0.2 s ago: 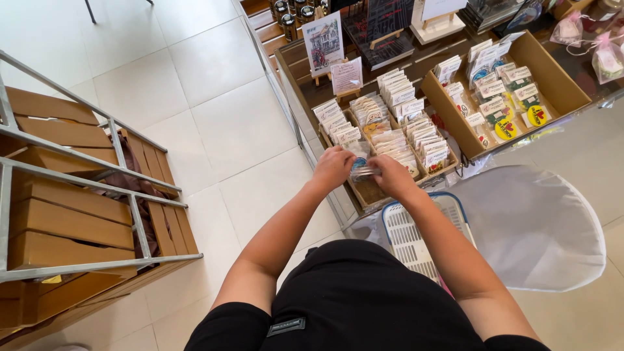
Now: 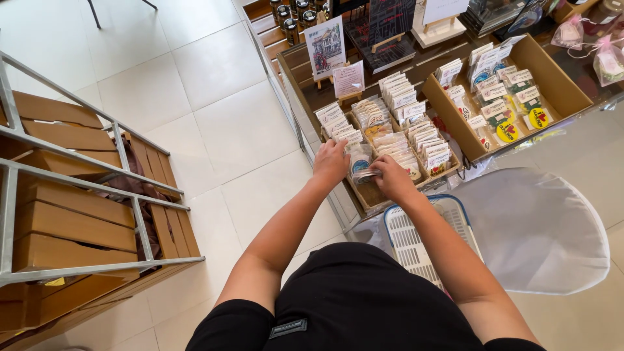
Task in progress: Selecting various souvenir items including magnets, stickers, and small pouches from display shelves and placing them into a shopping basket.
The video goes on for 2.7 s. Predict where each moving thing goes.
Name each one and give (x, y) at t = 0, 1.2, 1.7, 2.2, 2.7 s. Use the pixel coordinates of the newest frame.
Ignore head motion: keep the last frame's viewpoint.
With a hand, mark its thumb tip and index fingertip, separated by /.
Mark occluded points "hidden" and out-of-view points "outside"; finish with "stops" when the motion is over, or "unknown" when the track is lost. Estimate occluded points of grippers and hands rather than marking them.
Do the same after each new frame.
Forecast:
left hand: (349, 156)/(347, 144) (355, 166)/(354, 165) (352, 158)/(352, 152) (351, 154)/(350, 154) (339, 147)/(340, 149)

